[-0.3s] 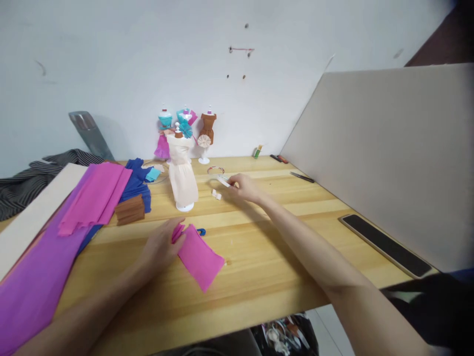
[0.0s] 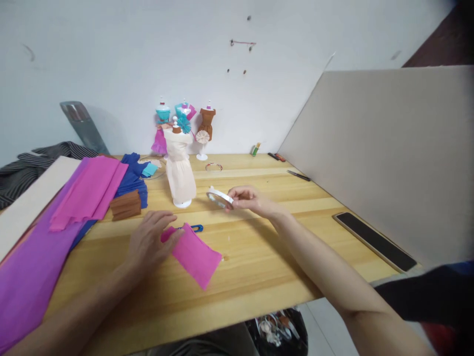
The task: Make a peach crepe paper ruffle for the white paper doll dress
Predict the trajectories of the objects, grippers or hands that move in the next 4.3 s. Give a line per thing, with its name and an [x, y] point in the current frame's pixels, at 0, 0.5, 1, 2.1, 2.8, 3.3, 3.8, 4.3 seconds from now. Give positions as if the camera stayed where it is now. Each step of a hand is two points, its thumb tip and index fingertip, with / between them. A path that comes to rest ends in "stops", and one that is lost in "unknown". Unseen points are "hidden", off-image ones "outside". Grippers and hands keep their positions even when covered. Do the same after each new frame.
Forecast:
larger pink crepe paper piece: [197, 257] [197, 257] [197, 257] [197, 257] [208, 235] [217, 253] [221, 283] [232, 223]
white double-sided tape roll: [220, 198] [183, 243] [185, 250] [185, 251] [164, 216] [166, 233] [146, 214] [152, 215]
left hand: [180, 229]/[177, 221] [178, 236]/[181, 231] [181, 245]/[179, 247] [181, 246]/[176, 249] [157, 217]/[156, 222] [171, 234]/[168, 241] [145, 216]/[145, 218] [151, 217]/[149, 221]
right hand: [231, 203]/[229, 205] [209, 241]/[205, 243] [208, 247]/[205, 248] [211, 245]/[203, 247] [203, 228]/[211, 225] [211, 241]/[213, 235] [206, 274]/[212, 276] [222, 217]/[228, 217]

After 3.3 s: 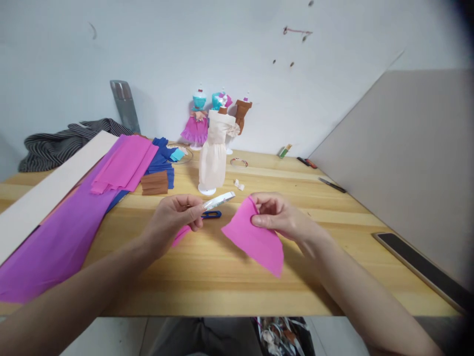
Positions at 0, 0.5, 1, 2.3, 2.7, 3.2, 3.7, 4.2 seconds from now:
larger pink crepe paper piece: [254, 238] [247, 271] [263, 214] [246, 240] [245, 244] [245, 245] [249, 237] [236, 236]
white double-sided tape roll: [218, 201] [200, 180] [203, 183] [215, 202] [216, 209] [215, 205] [213, 205] [201, 198]
left hand: [209, 209]/[203, 217] [188, 185]/[184, 190] [192, 189]/[187, 193] [202, 215]/[201, 220] [207, 221]/[201, 219] [207, 222]/[202, 207] [208, 224]/[210, 218] [204, 213]/[189, 229]
right hand: [253, 223]/[249, 220] [233, 259]/[240, 262] [254, 207]/[260, 208] [225, 221]/[224, 224] [226, 225]/[226, 229] [224, 228]/[222, 229] [227, 221]/[227, 222] [218, 219]/[207, 200]

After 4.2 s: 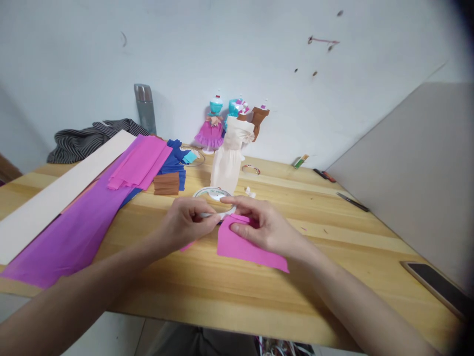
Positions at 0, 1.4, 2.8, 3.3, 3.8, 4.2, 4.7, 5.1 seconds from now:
larger pink crepe paper piece: [250, 246] [255, 253] [231, 269] [227, 273] [226, 271] [229, 263] [231, 254] [232, 254]
white double-sided tape roll: [214, 203] [206, 191] [223, 210] [218, 207] [218, 206] [215, 202] stops
left hand: [217, 218]/[201, 233] [200, 183]/[205, 202] [223, 218]/[215, 232] [219, 214]/[210, 229] [219, 212]/[209, 228] [216, 207]/[209, 222] [215, 206]/[209, 219] [214, 205]/[208, 218]
right hand: [230, 225]/[219, 205] [233, 227]/[237, 227] unknown

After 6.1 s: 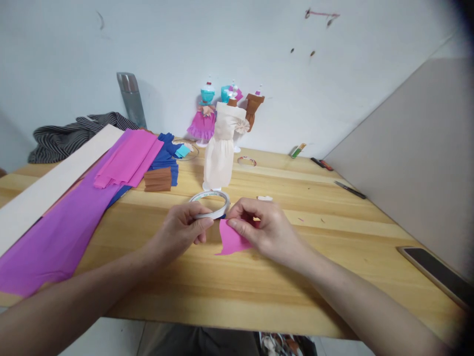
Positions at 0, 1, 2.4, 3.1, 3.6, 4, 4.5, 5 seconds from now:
larger pink crepe paper piece: [235, 238] [227, 271] stops
white double-sided tape roll: [209, 205] [175, 171] [206, 208] [203, 211] [203, 210] [207, 213] [189, 190] [195, 201]
left hand: [213, 219]/[212, 225] [179, 182]/[182, 189] [211, 217]/[208, 228] [208, 220]/[202, 233] [209, 226]/[193, 237] unknown
right hand: [231, 220]/[233, 229] [203, 234]/[187, 228] [224, 216]/[221, 226] [220, 221]/[223, 232] [225, 221]/[220, 230] [229, 238]/[217, 235] [224, 227]/[225, 235] [238, 242]/[238, 250]

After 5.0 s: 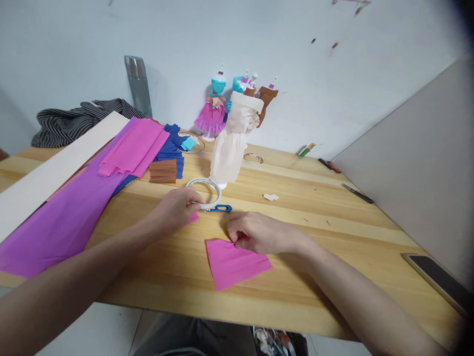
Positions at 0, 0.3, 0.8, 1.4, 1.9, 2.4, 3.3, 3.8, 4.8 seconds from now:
larger pink crepe paper piece: [236, 264] [223, 238] [224, 218] [220, 196] [223, 191] [225, 213] [218, 225] [221, 208] [230, 202]
left hand: [196, 205]/[203, 209] [199, 196]/[200, 201] [215, 218]/[210, 219] [209, 197]/[207, 198] [204, 192]/[208, 189] [207, 186]/[205, 196] [217, 207]/[202, 218] unknown
right hand: [243, 239]/[244, 246] [231, 230]/[240, 228] [232, 207]/[232, 204] [233, 203]/[237, 205] [244, 196]/[241, 193] [243, 194]/[243, 201] [228, 218]/[225, 206] [232, 202]/[238, 204] [229, 203]/[228, 198]

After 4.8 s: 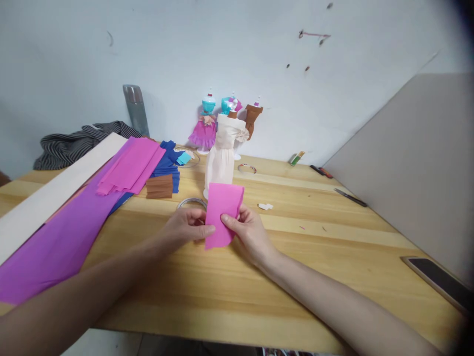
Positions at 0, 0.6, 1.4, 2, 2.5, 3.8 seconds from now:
larger pink crepe paper piece: [223, 215] [214, 226] [223, 251] [238, 263] stops
small folded pink crepe paper piece: [171, 238] [171, 238] [171, 238] [171, 238] [179, 263] [208, 218]
white double-sided tape roll: [193, 207] [193, 207] [193, 212] [192, 210] [181, 201] [180, 201]
left hand: [217, 228]/[215, 227] [203, 224]/[191, 232] [177, 211]/[188, 215] [179, 214]/[179, 223] [171, 208]/[174, 211] [203, 222]/[199, 230]
right hand: [222, 216]/[221, 210] [227, 218]/[232, 182] [224, 236]/[226, 234] [203, 252]/[189, 240] [195, 260]/[184, 251] [217, 221]/[221, 221]

